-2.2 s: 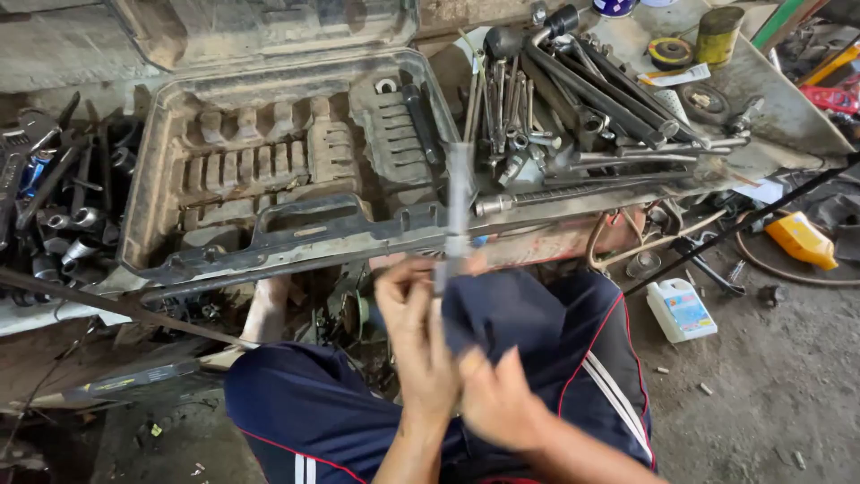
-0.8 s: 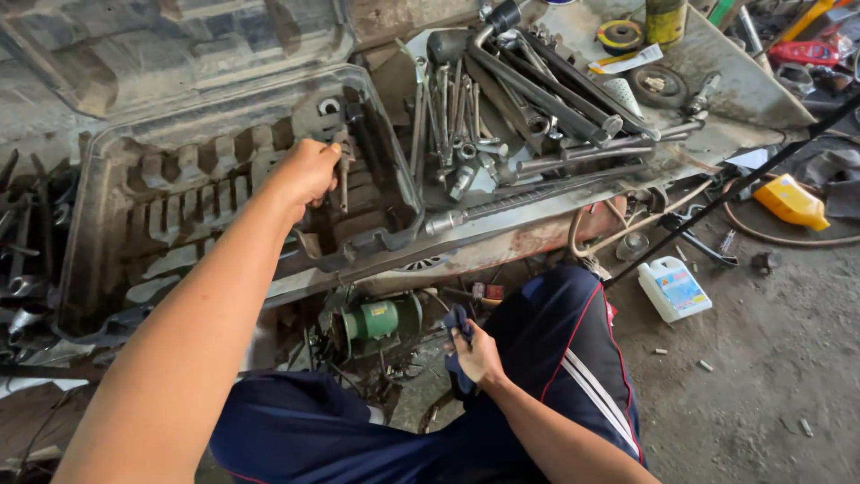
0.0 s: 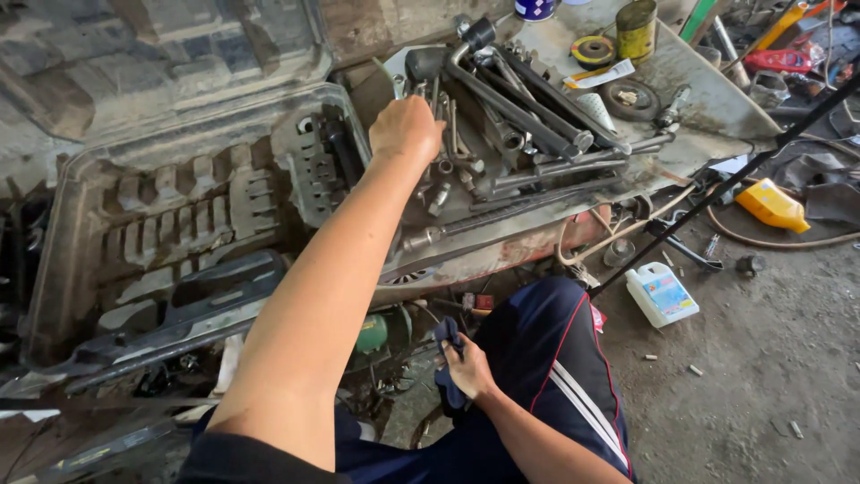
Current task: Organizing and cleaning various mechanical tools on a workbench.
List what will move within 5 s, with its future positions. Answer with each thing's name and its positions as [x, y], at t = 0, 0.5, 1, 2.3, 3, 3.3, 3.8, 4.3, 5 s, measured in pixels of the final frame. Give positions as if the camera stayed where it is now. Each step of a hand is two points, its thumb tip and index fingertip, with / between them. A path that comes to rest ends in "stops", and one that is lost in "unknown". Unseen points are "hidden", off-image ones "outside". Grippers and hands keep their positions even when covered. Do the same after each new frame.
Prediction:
dark blue cloth rag: [449, 352] [453, 349] [433, 288] [370, 334] [385, 380] [425, 369] [428, 361] [436, 366] [422, 285]
short thin metal tool: hidden [416, 101] [390, 293] [347, 325] [289, 285] [340, 206] [324, 215] stops
long thin steel rod: hidden hidden hidden hidden hidden hidden hidden [417, 136] [423, 231]
left hand: [440, 124]/[416, 131] [416, 130]/[413, 123] [382, 283]/[402, 238] [353, 340]/[382, 310] [282, 259]/[281, 233] [331, 166]/[322, 151] [430, 168]/[419, 169] [429, 165]/[426, 158] [406, 348]/[407, 335]
right hand: [446, 347]/[446, 341] [445, 341]/[456, 333] [451, 276]/[449, 241] [359, 329]/[362, 316] [364, 369]/[363, 361] [414, 346]/[416, 337] [417, 340]/[418, 333] [427, 336]/[428, 330] [424, 278]/[416, 264]

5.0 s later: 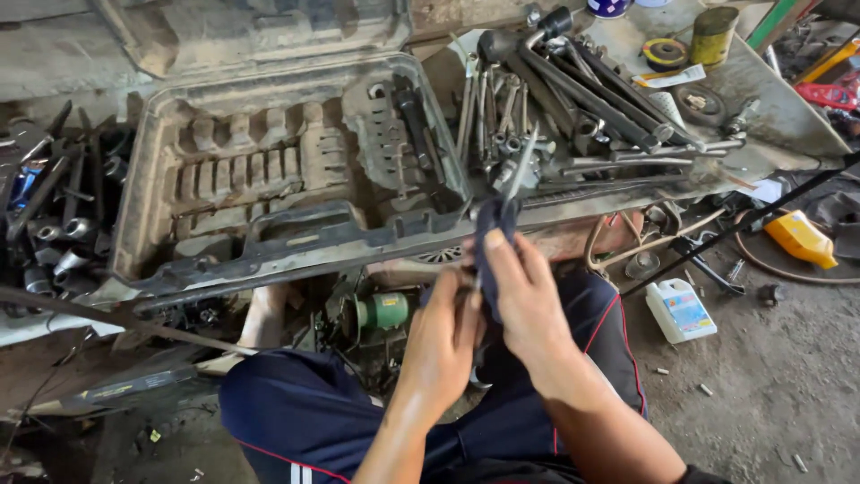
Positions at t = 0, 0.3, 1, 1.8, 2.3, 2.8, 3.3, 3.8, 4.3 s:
dark blue cloth rag: [490, 249] [485, 272] [450, 296] [469, 343] [462, 344] [465, 339] [470, 344] [485, 296] [437, 305]
long thin steel rod: [508, 195] [490, 279] [450, 226] [378, 153] [412, 172] [409, 148] stops
shiny steel bar: hidden hidden hidden hidden hidden hidden [503, 80] [488, 242] [432, 267]
left hand: [474, 301]/[475, 290] [469, 345]/[475, 349] [408, 306]/[417, 307] [386, 129]/[378, 121] [415, 117]/[389, 108] [481, 117]/[463, 112] [482, 120]/[469, 117] [471, 275]/[475, 276] [423, 323]/[427, 322]
right hand: [497, 241]/[485, 229] [533, 221]/[510, 226] [458, 305]/[447, 315] [463, 341]/[468, 349] [456, 339]/[460, 346] [463, 339]/[465, 345] [468, 337]/[464, 344] [488, 255]/[487, 229] [438, 280]/[433, 286]

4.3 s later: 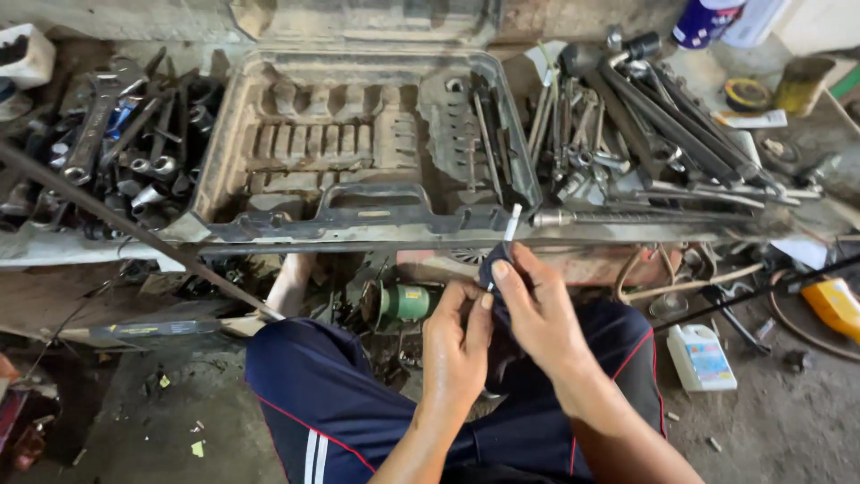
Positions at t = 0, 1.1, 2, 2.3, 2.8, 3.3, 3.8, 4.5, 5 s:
dark blue cloth rag: [503, 289] [490, 320] [488, 342] [486, 343] [494, 347] [552, 277] [528, 296] [513, 300] [509, 325]
shiny steel bar: [503, 251] [507, 155] [511, 143] stops
small silver open-end wrench: hidden hidden hidden [562, 97] [597, 86] [551, 249] [500, 284] [510, 277] [513, 264]
left hand: [489, 303]/[492, 302] [512, 126]/[513, 134] [539, 114]/[540, 103] [580, 126]/[573, 128] [580, 113]/[568, 105] [543, 275]/[538, 274] [477, 318]/[472, 300] [497, 310]/[492, 305] [485, 295]/[483, 274]
right hand: [509, 265]/[502, 270] [499, 302]/[489, 298] [486, 332]/[489, 337] [486, 332]/[490, 337] [496, 326]/[501, 335] [551, 246]/[548, 245] [544, 251]/[534, 265] [512, 282]/[499, 286] [515, 303]/[510, 306]

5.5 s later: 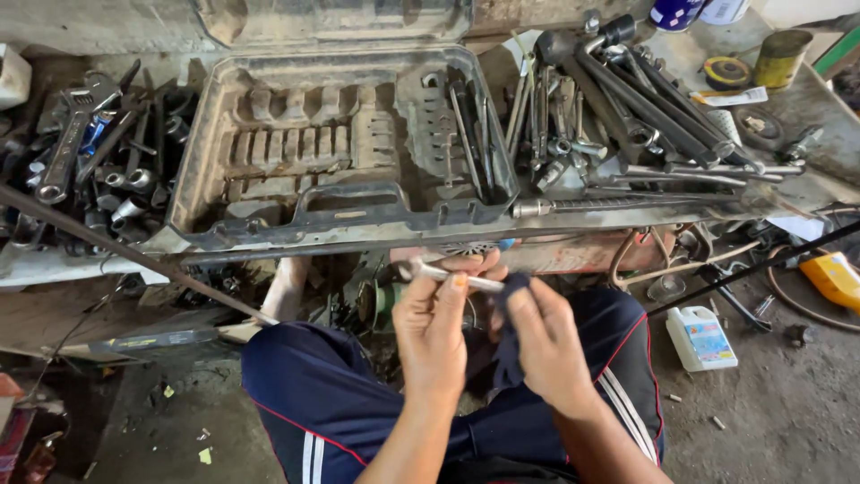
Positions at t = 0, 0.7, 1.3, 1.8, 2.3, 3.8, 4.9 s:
dark blue cloth rag: [509, 323] [497, 302] [479, 337] [479, 346] [482, 341] [536, 272] [496, 310]
small silver open-end wrench: [457, 277] [492, 154] [478, 136] stops
silver offset ring wrench: hidden hidden hidden hidden [592, 127] [514, 291] [498, 267]
left hand: [467, 280]/[481, 269] [502, 143]/[517, 128] [474, 133]/[470, 128] [597, 122]/[589, 133] [589, 125]/[584, 133] [504, 325]/[504, 318] [467, 291]/[455, 267]
right hand: [503, 305]/[486, 300] [504, 275]/[497, 304] [480, 326]/[480, 331] [479, 331]/[485, 340] [483, 325]/[484, 331] [560, 231]/[537, 226] [507, 278]/[505, 291]

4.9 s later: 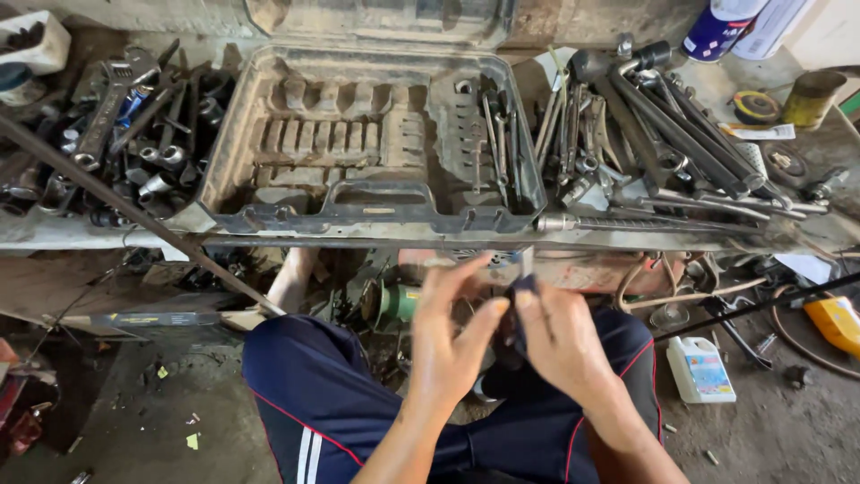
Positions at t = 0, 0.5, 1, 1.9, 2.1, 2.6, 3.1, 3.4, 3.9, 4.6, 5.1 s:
dark blue cloth rag: [515, 323] [545, 336] [557, 300] [482, 358] [485, 358] [482, 358] [486, 367] [507, 358] [571, 269] [527, 302] [509, 338]
silver offset ring wrench: [525, 280] [528, 288] [541, 288] [514, 166] [514, 163] [509, 157] stops
short slim steel wrench: hidden hidden hidden hidden hidden hidden [574, 117] [593, 172] [559, 285] [530, 275] [520, 273]
left hand: [491, 301]/[480, 276] [502, 301]/[508, 292] [506, 317]/[507, 285] [505, 154]/[496, 157] [504, 156]/[500, 159] [560, 121]/[542, 126] [548, 133]/[548, 133] [580, 187]/[577, 193] [543, 316]/[538, 297] [507, 322]/[503, 329] [522, 272]/[528, 261]
right hand: [529, 292]/[525, 304] [587, 283]/[566, 293] [610, 267]/[569, 283] [488, 336]/[485, 345] [489, 331]/[488, 341] [487, 328]/[487, 343] [490, 329]/[489, 341] [536, 316]/[518, 324] [583, 248]/[569, 240] [519, 279]/[526, 222] [508, 283]/[495, 309]

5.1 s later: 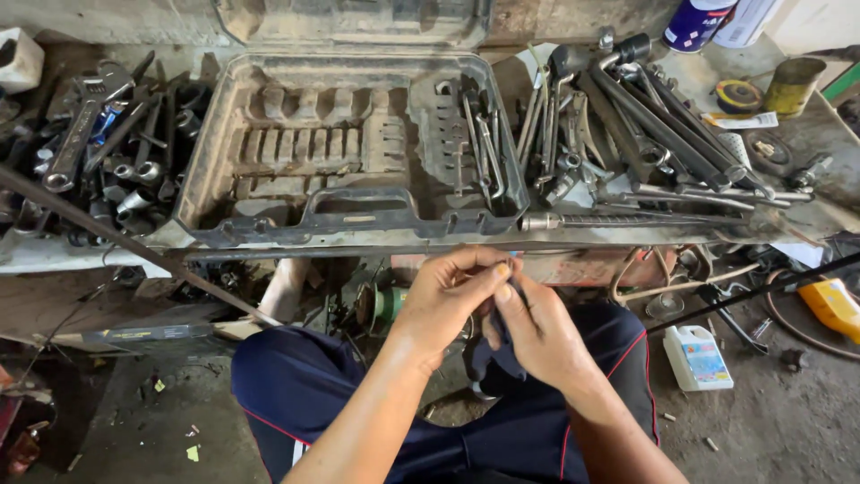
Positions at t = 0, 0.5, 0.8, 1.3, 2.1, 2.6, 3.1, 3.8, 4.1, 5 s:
dark blue cloth rag: [500, 339] [494, 345] [490, 365] [487, 360] [501, 361] [541, 251] [536, 270] [545, 299] [481, 307] [497, 357]
short slim steel wrench: [508, 273] [471, 148] [469, 150] hidden hidden hidden hidden hidden hidden hidden
long silver offset ring spanner: [554, 128] [554, 128] [554, 128] [554, 128] [596, 112] [559, 290] [543, 316] [512, 315] [508, 297] [504, 240]
left hand: [509, 272]/[515, 261] [466, 108]/[454, 114] [477, 128]/[464, 139] [519, 124]/[514, 132] [556, 185]/[563, 186] [530, 364]/[542, 352] [500, 394]/[508, 385] [482, 369]/[501, 389] [489, 359]/[503, 371] [464, 334]/[469, 307]
right hand: [497, 284]/[485, 310] [491, 314]/[483, 334] [486, 340]/[492, 347] [484, 336]/[489, 343] [520, 323]/[509, 330] [601, 199]/[595, 174] [602, 203]/[577, 202] [615, 217]/[569, 219] [519, 256]/[536, 218] [527, 284]/[510, 289]

